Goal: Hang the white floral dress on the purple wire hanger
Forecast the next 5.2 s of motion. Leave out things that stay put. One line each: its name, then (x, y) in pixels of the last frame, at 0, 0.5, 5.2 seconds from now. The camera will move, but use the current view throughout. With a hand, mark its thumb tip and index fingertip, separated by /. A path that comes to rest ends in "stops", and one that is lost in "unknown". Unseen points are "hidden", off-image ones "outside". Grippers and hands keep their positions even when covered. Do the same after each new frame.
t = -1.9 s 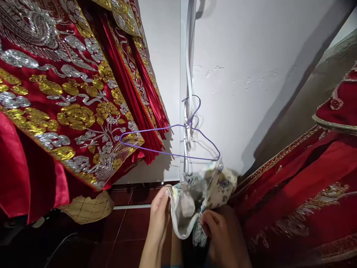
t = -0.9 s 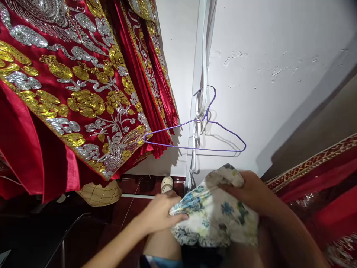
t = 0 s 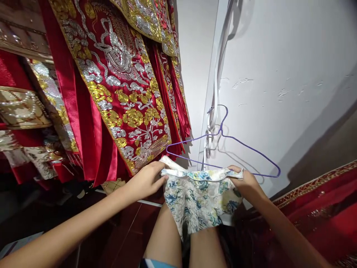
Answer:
white floral dress: (200, 197) (206, 210) (205, 198)
purple wire hanger: (222, 150) (238, 155) hidden
left hand: (166, 177)/(168, 176) (174, 186)/(163, 192) unknown
right hand: (228, 179)/(226, 177) (247, 187)/(244, 183) (227, 233)/(214, 230)

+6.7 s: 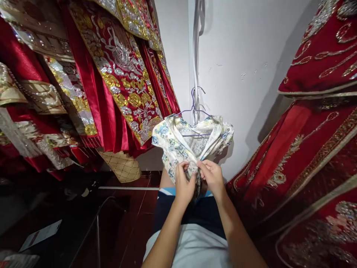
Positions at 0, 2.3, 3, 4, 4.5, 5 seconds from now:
white floral dress: (192, 151) (194, 165) (205, 191) (186, 163) (197, 161) (200, 164)
purple wire hanger: (193, 122) (193, 122) (193, 122) (199, 123) (209, 122) (202, 120)
left hand: (191, 173)/(188, 165) (164, 156)/(165, 155) (202, 169)/(209, 176) (161, 147)/(164, 149) (178, 132)/(179, 129) (174, 127)/(177, 128)
right hand: (197, 163)/(200, 171) (198, 163)/(201, 168) (205, 176)/(203, 174) (202, 136)/(200, 137) (208, 140)/(204, 138) (222, 129)/(228, 122)

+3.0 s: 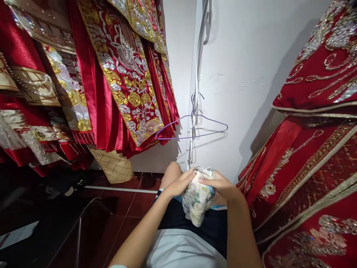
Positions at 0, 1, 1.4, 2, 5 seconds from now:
white floral dress: (198, 195) (181, 166) (192, 164) (195, 168) (146, 181)
purple wire hanger: (193, 125) (196, 127) (206, 126) (199, 124) (154, 147)
left hand: (197, 173)/(203, 180) (157, 147)/(159, 151) (175, 134)/(177, 131) (172, 129)/(175, 130) (166, 118)/(169, 123)
right hand: (199, 180)/(197, 178) (198, 140)/(196, 140) (204, 144)/(200, 142) (218, 135)/(224, 128) (205, 144)/(201, 136)

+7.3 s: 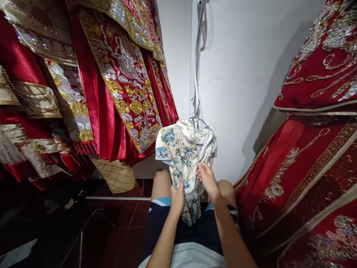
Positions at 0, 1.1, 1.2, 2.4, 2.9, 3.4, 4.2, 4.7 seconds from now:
white floral dress: (187, 160) (198, 160) (198, 159) (198, 159) (199, 162) (208, 185) (202, 186) (186, 178)
left hand: (182, 181)/(179, 178) (203, 172)/(200, 175) (205, 173)/(203, 177) (167, 116)/(170, 119) unknown
right hand: (198, 162)/(198, 170) (199, 154)/(201, 159) (201, 139)/(201, 143) (200, 150)/(203, 155) (203, 162)/(204, 167) (211, 188)/(216, 189) (220, 163)/(220, 162) (198, 142)/(198, 144)

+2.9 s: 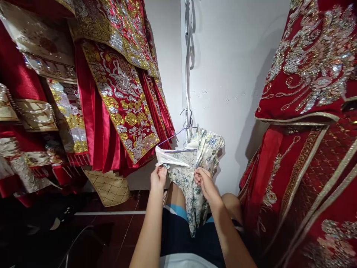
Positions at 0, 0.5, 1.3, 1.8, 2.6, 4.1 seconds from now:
white floral dress: (192, 170) (202, 193) (195, 195) (179, 186) (186, 183) (194, 169)
purple wire hanger: (184, 137) (184, 137) (184, 137) (184, 137) (200, 142) (190, 135)
right hand: (195, 170)/(197, 175) (205, 196)/(210, 197) (211, 171)/(211, 169) (191, 150)/(191, 152) (199, 152)/(204, 158) unknown

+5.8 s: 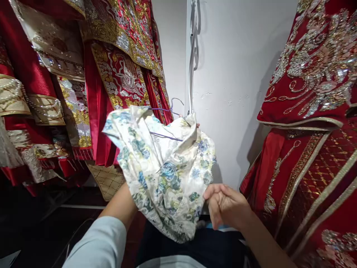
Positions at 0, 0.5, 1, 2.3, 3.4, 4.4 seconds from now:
white floral dress: hidden hidden (180, 174) (184, 169) (186, 171) (195, 207)
right hand: (218, 186)/(204, 199) (204, 179)/(196, 186) (191, 177)/(192, 185) (187, 134)/(187, 139) (185, 171)/(184, 177) (198, 180)/(199, 179)

